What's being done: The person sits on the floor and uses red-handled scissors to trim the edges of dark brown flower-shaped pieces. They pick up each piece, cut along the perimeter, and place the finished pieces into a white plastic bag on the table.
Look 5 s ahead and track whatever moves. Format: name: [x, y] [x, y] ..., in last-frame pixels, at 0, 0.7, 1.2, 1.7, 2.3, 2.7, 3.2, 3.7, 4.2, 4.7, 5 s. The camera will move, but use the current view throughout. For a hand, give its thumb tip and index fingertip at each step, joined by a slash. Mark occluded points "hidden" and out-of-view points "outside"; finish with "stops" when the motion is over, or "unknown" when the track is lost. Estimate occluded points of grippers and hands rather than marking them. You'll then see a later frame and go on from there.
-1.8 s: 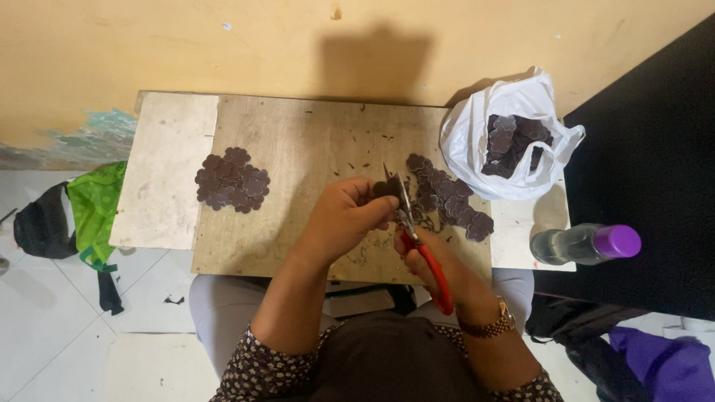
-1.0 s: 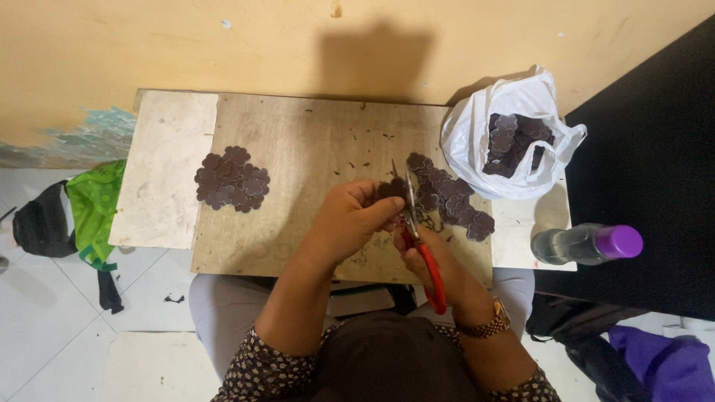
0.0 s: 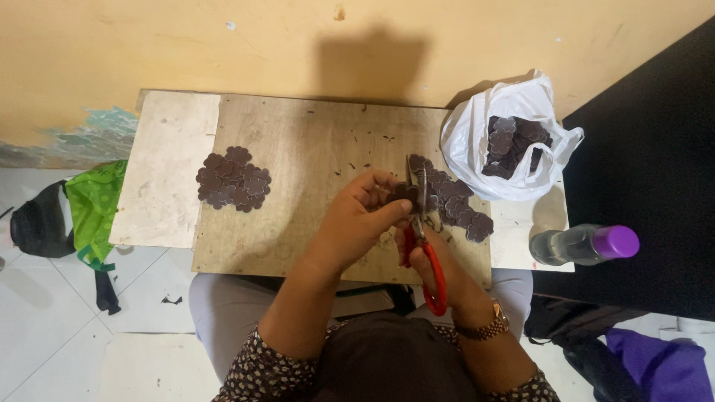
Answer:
left hand: [404, 204]/[405, 197] [404, 200]/[404, 202] [403, 201]/[406, 202] [406, 196]/[409, 197] [401, 195]/[404, 189] [401, 195]/[405, 192] [403, 193]/[405, 191] [400, 193]/[401, 189] [401, 194]/[402, 194] [393, 191]/[395, 191] [394, 192]/[396, 193]
right hand: [418, 254]/[397, 245] [418, 251]/[392, 244] [419, 256]/[391, 235] [413, 240]/[396, 231] [414, 247]/[394, 242] [418, 250]/[391, 245] [414, 238]/[396, 240] [409, 235]/[398, 244] [406, 239]/[395, 242] [408, 241]/[399, 243] [409, 247]/[396, 246]

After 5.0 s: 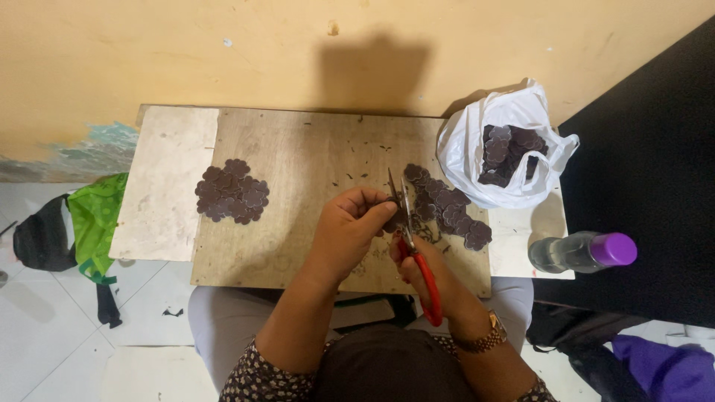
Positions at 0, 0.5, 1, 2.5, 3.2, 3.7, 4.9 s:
brown flower-shaped piece: [393, 216] [393, 217] [378, 206] [379, 208] [375, 200] stops
left hand: [390, 204]/[392, 205] [389, 206]/[392, 209] [389, 209]/[392, 201] [387, 213]/[372, 201] [382, 208]/[374, 188] [382, 210]/[371, 190] [380, 210]/[364, 192]
right hand: [405, 260]/[393, 258] [403, 256]/[400, 266] [405, 253]/[395, 258] [396, 263]/[400, 269] stops

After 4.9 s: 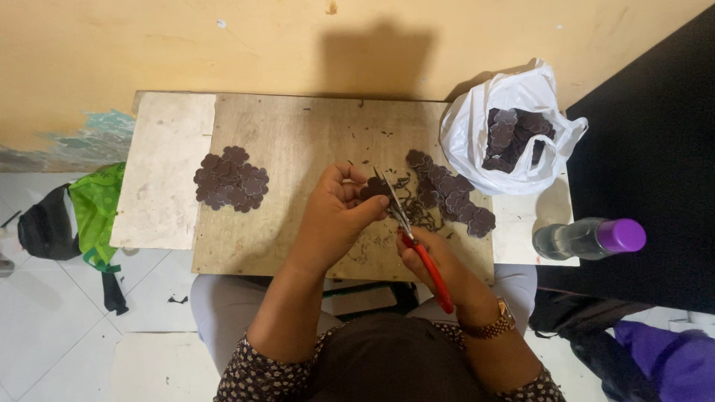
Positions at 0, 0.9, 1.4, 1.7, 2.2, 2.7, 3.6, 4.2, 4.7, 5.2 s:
red-handled scissors: [409, 237] [423, 228] [428, 217] [449, 201] [434, 216] [406, 232] [406, 228] [410, 229] [419, 223] [435, 238]
brown flower-shaped piece: [375, 190] [377, 189] [388, 204] [384, 204] [383, 194] [378, 189] [385, 191] [386, 192] [379, 188] [308, 191]
left hand: [382, 199]/[366, 180] [377, 195]/[373, 174] [387, 211]/[387, 206] [383, 206]/[383, 202] [382, 199]/[376, 189] [378, 196]/[367, 193] [385, 195]/[373, 194] [385, 195]/[373, 194] [372, 186]/[377, 176] [317, 185]/[314, 175]
right hand: [404, 253]/[407, 260] [408, 236]/[403, 243] [401, 221]/[401, 220] [419, 203]/[425, 209] [405, 219]/[409, 219] [396, 251]/[384, 242] [398, 237]/[391, 242] [402, 232]/[397, 246] [403, 229]/[403, 238] [414, 235]/[411, 243]

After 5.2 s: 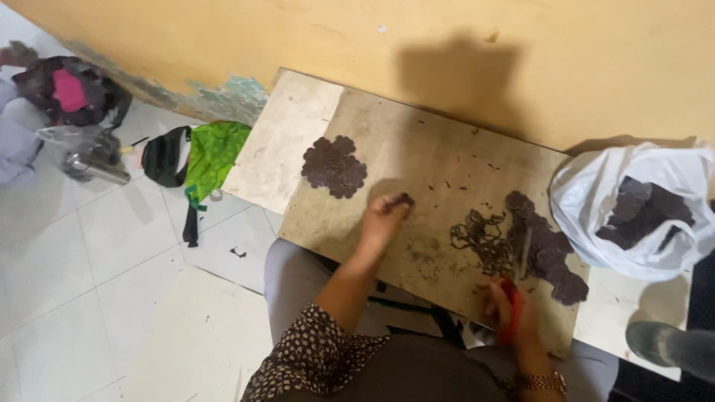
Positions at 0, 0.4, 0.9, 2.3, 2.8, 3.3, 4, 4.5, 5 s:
red-handled scissors: [515, 290] [527, 288] [547, 300] [552, 305] [525, 286] [508, 280] [506, 279] [508, 275] [514, 271]
left hand: [412, 198]/[411, 188] [360, 186]/[322, 164] [450, 292]/[435, 222] [486, 220]/[467, 182] [460, 258]/[453, 210] [459, 252]/[447, 211] [453, 252]/[445, 211] [457, 251]/[446, 211] [484, 221]/[490, 196]
right hand: [492, 279]/[485, 286] [511, 280]/[499, 288] [546, 287]/[521, 289] [538, 289]/[527, 288] [501, 273]/[498, 278] [487, 271]/[489, 273] [486, 270]/[500, 265] [484, 267]/[495, 262] [488, 264]/[495, 267]

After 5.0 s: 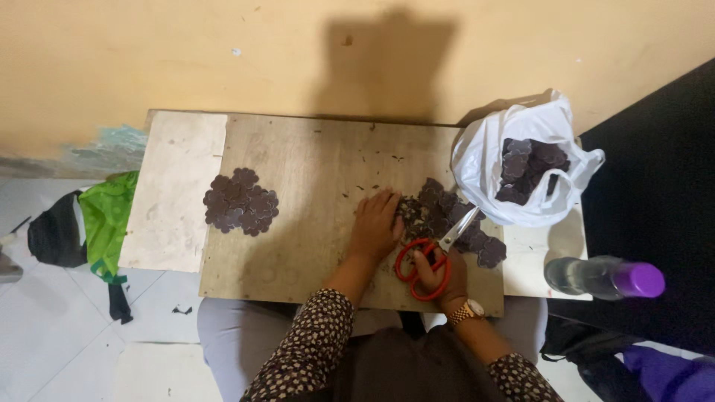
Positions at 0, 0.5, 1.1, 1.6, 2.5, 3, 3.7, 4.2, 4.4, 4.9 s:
red-handled scissors: [439, 250] [444, 243] [518, 178] [479, 218] [469, 238] [433, 269] [433, 280] [432, 278] [430, 274] [424, 274]
brown flower-shaped piece: [400, 204] [394, 175] [431, 175] [427, 196] [407, 193] [402, 197] [405, 208] [403, 211] [402, 210] [396, 211]
left hand: [400, 214]/[398, 188] [387, 177]/[387, 159] [415, 199]/[407, 150] [417, 224]/[421, 180] [406, 212]/[409, 211] [400, 216]/[398, 208] [407, 229]/[403, 222] [406, 232]/[403, 223] [404, 231]/[401, 221] [400, 228]/[396, 219]
right hand: [414, 252]/[423, 251] [419, 235]/[423, 247] [468, 185]/[466, 196] [437, 227]/[448, 223] [433, 250]/[438, 232] [417, 285]/[407, 264] [429, 303]/[406, 277] [432, 304]/[407, 287] [427, 296]/[410, 288] [425, 300]/[404, 282]

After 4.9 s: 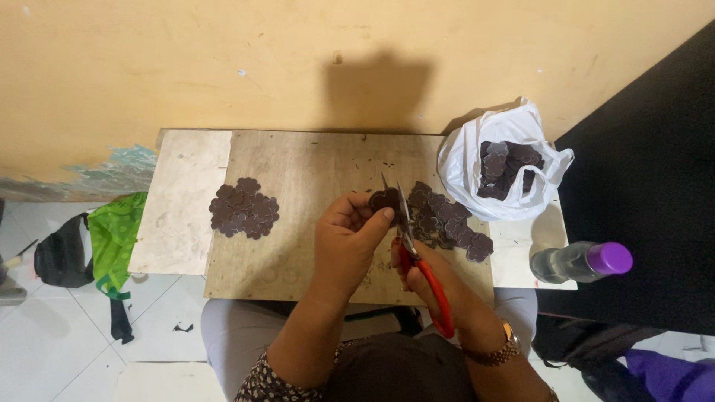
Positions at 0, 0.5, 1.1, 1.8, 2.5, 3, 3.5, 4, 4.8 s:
brown flower-shaped piece: [385, 203] [385, 203] [387, 207] [395, 212] [407, 218] [405, 216] [397, 209] [387, 220] [389, 220]
left hand: [387, 211]/[384, 204] [387, 210]/[386, 202] [389, 215]/[387, 210] [398, 219]/[396, 220] [406, 225]/[401, 225] [406, 221]/[397, 227] [392, 211]/[394, 208] [382, 208]/[387, 213] [381, 209]/[388, 214]
right hand: [411, 271]/[394, 264] [410, 267]/[399, 270] [414, 271]/[399, 269] [422, 274]/[395, 264] [422, 270]/[397, 268] [412, 260]/[397, 259] [411, 258]/[400, 258] [407, 271]/[387, 267] [407, 267]/[398, 278]

